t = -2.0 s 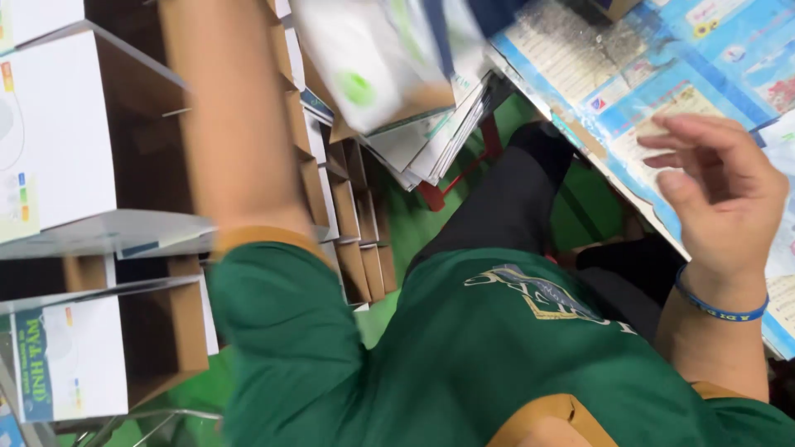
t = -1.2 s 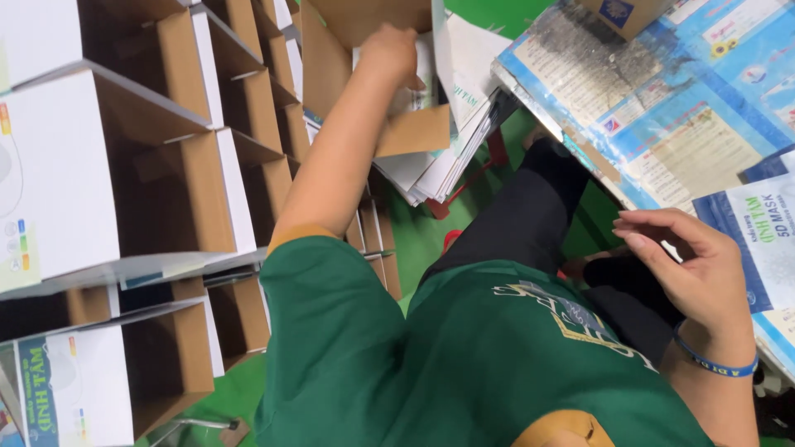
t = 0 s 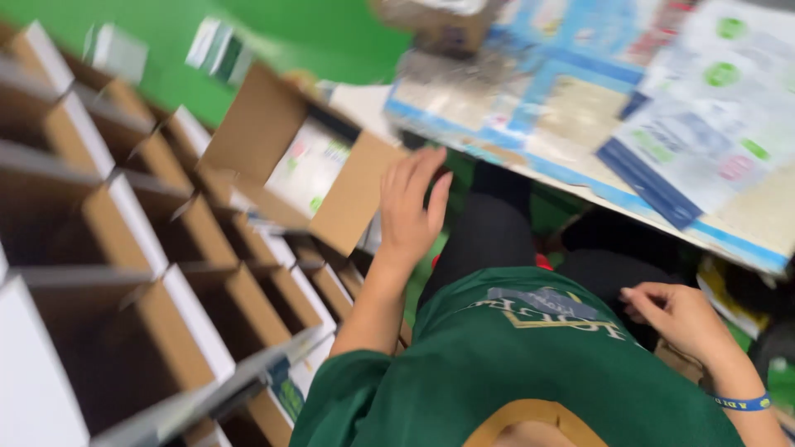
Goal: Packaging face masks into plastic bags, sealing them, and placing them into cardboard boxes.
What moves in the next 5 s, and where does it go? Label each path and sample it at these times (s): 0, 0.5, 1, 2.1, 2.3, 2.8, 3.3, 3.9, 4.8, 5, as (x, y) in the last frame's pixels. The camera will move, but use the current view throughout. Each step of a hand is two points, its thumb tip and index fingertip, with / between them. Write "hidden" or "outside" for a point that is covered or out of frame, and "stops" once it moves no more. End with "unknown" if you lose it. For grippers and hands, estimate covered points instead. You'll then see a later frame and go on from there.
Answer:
stack of white face masks: hidden hidden outside outside outside outside (569, 142) (587, 133) (586, 259) (592, 254)
white and navy zip bag: (698, 143) (698, 143) (698, 143) (698, 143) (698, 143) (698, 143) (698, 143) (698, 143) (712, 147) (718, 143)
left hand: (446, 178)/(435, 153) (409, 271)/(408, 268) (435, 194)/(430, 193) (702, 9)/outside outside outside (559, 142)/(571, 103) (569, 146)/(569, 101) (612, 250)/(616, 234) (605, 254)/(605, 238)
right hand: (633, 296)/(629, 295) (649, 321)/(653, 312) (651, 272)/(648, 266) outside outside outside (596, 161)/(610, 93) (581, 166)/(594, 132) (663, 194)/(671, 194) (678, 179)/(687, 170)

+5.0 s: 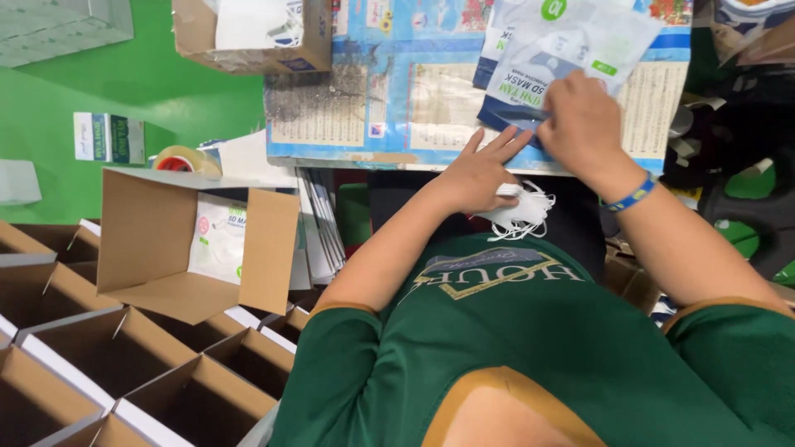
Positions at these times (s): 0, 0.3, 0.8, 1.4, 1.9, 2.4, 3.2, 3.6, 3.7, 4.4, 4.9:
stack of white face masks: (515, 207) (520, 192) (475, 129) (509, 169) hidden hidden hidden hidden hidden hidden hidden
stack of white face masks: hidden hidden hidden hidden hidden hidden outside outside outside (511, 89) (503, 141)
white and navy zip bag: (566, 68) (575, 55) (600, 81) (520, 155) (524, 203) (420, 94) (383, 42) stops
left hand: (514, 207)/(511, 192) (493, 191)/(499, 175) (484, 119)/(487, 102) (489, 169)/(513, 151) (495, 207)/(494, 174) (433, 43)/(432, 18) (429, 97)/(431, 72) outside outside (498, 100)/outside (472, 153)/(462, 110)
right hand: (547, 115)/(549, 104) (540, 102)/(523, 93) (501, 134)/(502, 99) (495, 191)/(482, 168) (517, 197)/(517, 183) (474, 64)/(480, 53) outside outside outside (509, 113)/(511, 41) (499, 140)/(501, 125)

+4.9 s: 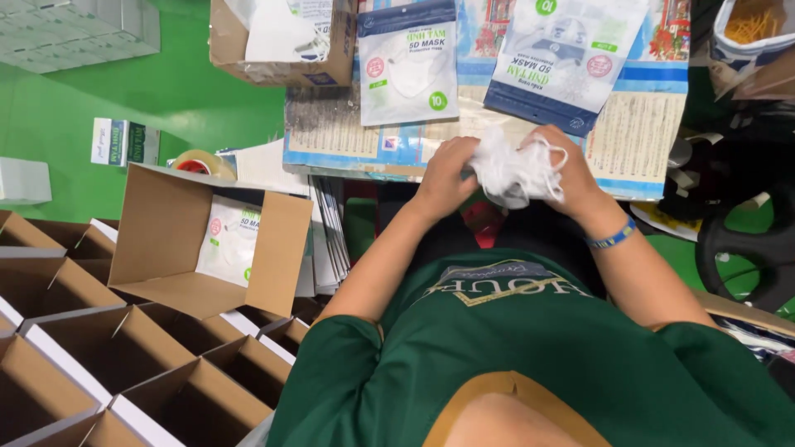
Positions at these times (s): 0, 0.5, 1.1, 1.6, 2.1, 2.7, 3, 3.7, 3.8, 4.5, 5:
stack of white face masks: (515, 170) (523, 169) (493, 196) (525, 198) (531, 199) (494, 143) (494, 171) (499, 185) (517, 191) hidden hidden
white and navy zip bag: (562, 56) (562, 56) (556, 55) (551, 66) (565, 55) (607, 101) (590, 111) (570, 200) (559, 123) (542, 210) (542, 223)
left hand: (488, 180)/(481, 138) (491, 174)/(496, 133) (481, 174)/(468, 158) (532, 183)/(532, 164) (538, 183)/(543, 164) (503, 129)/(508, 112) (497, 158)/(508, 144) (470, 176)/(502, 136) (480, 177)/(516, 145) (528, 232)/(542, 215) (530, 226)/(531, 185)
right hand: (516, 169)/(519, 155) (524, 174)/(523, 148) (556, 114)/(555, 104) (560, 98)/(568, 97) (545, 88)/(537, 73) (525, 145)/(523, 116) (507, 171)/(507, 127) (564, 162)/(564, 139) (561, 160)/(556, 143) (506, 234)/(494, 195) (548, 211)/(547, 199)

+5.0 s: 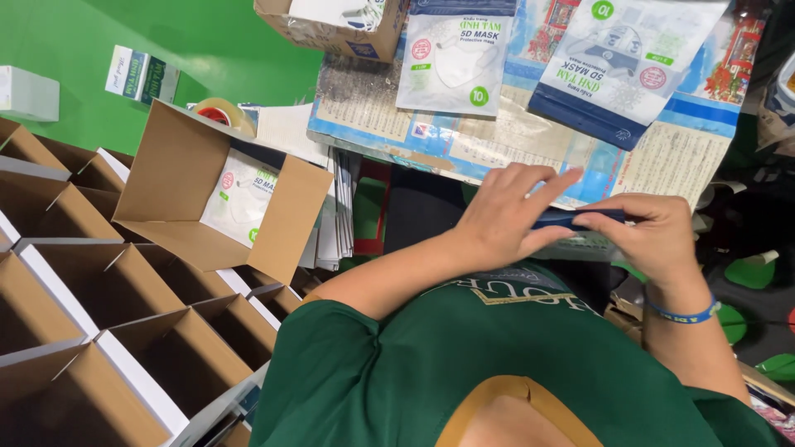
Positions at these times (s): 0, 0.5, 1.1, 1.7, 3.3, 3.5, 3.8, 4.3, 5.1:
stack of white face masks: hidden hidden hidden hidden outside outside (567, 137) (559, 173) (563, 197)
white and navy zip bag: (574, 236) (562, 241) (528, 210) (462, 58) (454, 25) stops
left hand: (564, 236)/(574, 196) (546, 219)/(540, 210) (495, 170)/(487, 164) (473, 111)/(471, 61) unknown
right hand: (580, 225)/(581, 213) (572, 218)/(574, 209) (573, 179)/(577, 172) (475, 87)/(520, 54) outside outside (569, 140)/(575, 98) (545, 174)/(542, 148) (589, 130)/(592, 123)

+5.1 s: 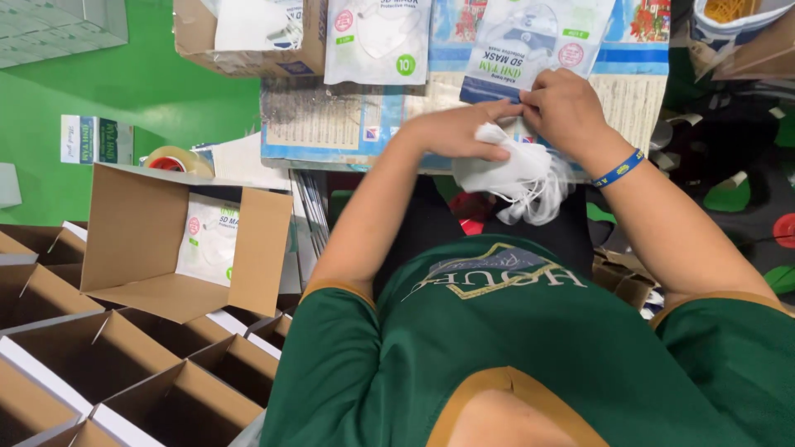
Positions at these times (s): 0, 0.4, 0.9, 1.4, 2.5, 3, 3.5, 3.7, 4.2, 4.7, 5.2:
stack of white face masks: (512, 176) (518, 185) (500, 154) (467, 164) hidden hidden hidden hidden hidden hidden hidden
white and navy zip bag: (534, 43) (542, 48) (535, 80) (545, 118) (518, 204) (491, 206) (440, 19) (387, 18) (385, 36) stops
left hand: (501, 161)/(510, 126) (516, 177)/(518, 156) (478, 147)/(493, 126) (474, 137)/(469, 127) (491, 194)/(490, 159) (488, 184)/(481, 172) (347, 139)/(316, 113) (353, 136)/(327, 112) (382, 124)/(367, 107) (381, 124)/(369, 114) (376, 132)/(369, 125)
right hand: (525, 107)/(526, 99) (533, 90)/(533, 75) (533, 103)/(520, 93) (485, 147)/(487, 108) (519, 188)/(518, 174) (527, 173)/(524, 166) (439, 46)/(442, 10) (406, 37)/outside (447, 129)/(451, 105) (458, 144)/(455, 139) (453, 156)/(451, 151)

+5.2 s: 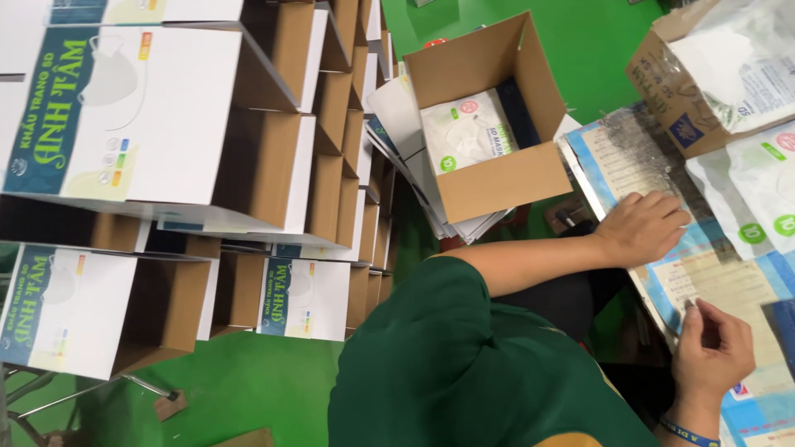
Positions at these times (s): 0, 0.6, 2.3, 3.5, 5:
stack of white face masks: hidden hidden hidden outside (793, 329)
left hand: (682, 235)/(685, 224) (675, 235)/(678, 226) (752, 316)/(743, 301) outside (750, 324)/outside
right hand: (695, 320)/(699, 315) (690, 315)/(691, 313) (736, 280)/(732, 273) outside (750, 328)/(774, 311)

